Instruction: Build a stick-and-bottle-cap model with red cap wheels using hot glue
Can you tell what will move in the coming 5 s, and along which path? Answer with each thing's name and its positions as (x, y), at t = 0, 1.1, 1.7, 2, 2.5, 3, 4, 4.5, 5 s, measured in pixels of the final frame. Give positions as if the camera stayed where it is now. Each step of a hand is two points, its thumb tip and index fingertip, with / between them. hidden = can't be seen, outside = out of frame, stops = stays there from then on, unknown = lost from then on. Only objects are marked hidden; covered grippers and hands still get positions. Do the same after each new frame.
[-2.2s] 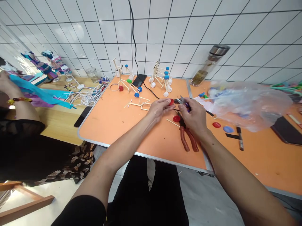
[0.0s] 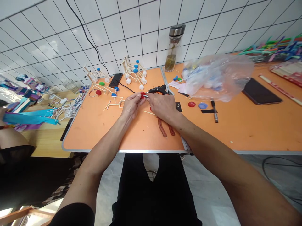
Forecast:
left hand: (140, 94)/(142, 93) (144, 94)/(145, 91) (146, 91)/(145, 91) (146, 90)/(142, 94) (145, 91)/(142, 96) (146, 91)/(142, 95) (145, 90)/(143, 94) (146, 90)/(143, 96) (147, 92)/(143, 97)
right hand: (148, 98)/(150, 98) (145, 95)/(146, 102) (145, 96)/(146, 100) (146, 97)/(147, 100) (147, 99)/(148, 100) (146, 98)/(147, 100) (142, 97)/(145, 103) (147, 99)/(149, 99) (145, 98)/(146, 102)

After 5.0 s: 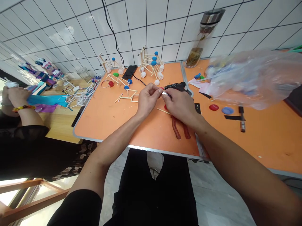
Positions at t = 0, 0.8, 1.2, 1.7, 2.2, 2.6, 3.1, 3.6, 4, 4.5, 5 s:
left hand: (166, 87)/(160, 92) (166, 87)/(158, 94) (166, 86)/(159, 92) (165, 86)/(161, 90) (166, 87)/(162, 90) (166, 87)/(160, 92) (165, 84)/(160, 89) (166, 87)/(160, 89) (167, 87)/(159, 92) (166, 86)/(161, 89) (167, 85)/(164, 85)
right hand: (162, 94)/(162, 99) (162, 97)/(163, 98) (162, 94)/(161, 100) (160, 91)/(163, 97) (161, 91)/(163, 99) (163, 96)/(164, 97) (162, 91)/(163, 97) (163, 89)/(166, 97) (164, 96)/(164, 97) (162, 90)/(164, 96) (164, 93)/(167, 94)

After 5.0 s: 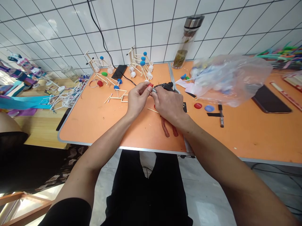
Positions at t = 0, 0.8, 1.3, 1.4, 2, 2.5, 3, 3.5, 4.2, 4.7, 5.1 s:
left hand: (155, 86)/(152, 85) (154, 88)/(154, 84) (154, 90)/(155, 87) (154, 89)/(155, 85) (154, 87)/(153, 85) (154, 87)/(150, 91) (154, 87)/(147, 92) (154, 87)/(151, 90) (153, 85)/(149, 89) (152, 85)/(148, 90) (151, 87)/(152, 87)
right hand: (153, 93)/(155, 94) (154, 90)/(153, 96) stops

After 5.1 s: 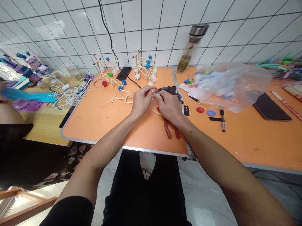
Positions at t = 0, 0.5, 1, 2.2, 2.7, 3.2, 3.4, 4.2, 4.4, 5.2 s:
red bottle cap: (155, 90) (157, 89) (157, 91) (158, 90) (148, 85) (151, 87) (151, 87) (152, 88) (153, 89) (155, 89)
small purple-handled snips: (158, 95) (161, 96) (158, 93) hidden (158, 94) (170, 87) (169, 87) (157, 93) (157, 93) (159, 95)
left hand: (156, 89)/(157, 89) (159, 88)/(159, 88) (159, 88)/(156, 90) (160, 88)/(154, 91) (148, 78)/(145, 84) (147, 85)/(152, 82) (147, 85)/(152, 82) (148, 85)/(152, 84) (150, 86)/(154, 84) (152, 88)/(154, 86)
right hand: (156, 95)/(156, 99) (156, 91)/(157, 99) (155, 96)/(157, 99) (153, 93)/(156, 100) (151, 94)/(163, 102) (159, 87)/(163, 90) (158, 88)/(161, 90) (156, 97)/(159, 95) (157, 97)/(159, 92) (154, 95)/(153, 100)

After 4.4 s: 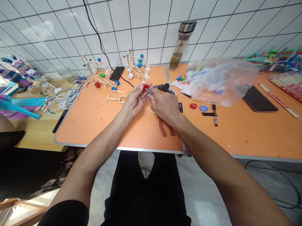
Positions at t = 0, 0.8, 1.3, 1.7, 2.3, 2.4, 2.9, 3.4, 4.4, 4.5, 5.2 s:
right hand: (150, 96)/(152, 91) (147, 94)/(146, 99) (147, 98)/(149, 96) (147, 97)/(148, 95) (146, 94)/(143, 100) (146, 97)/(144, 96) (146, 91)/(150, 98) (147, 97)/(145, 97) unknown

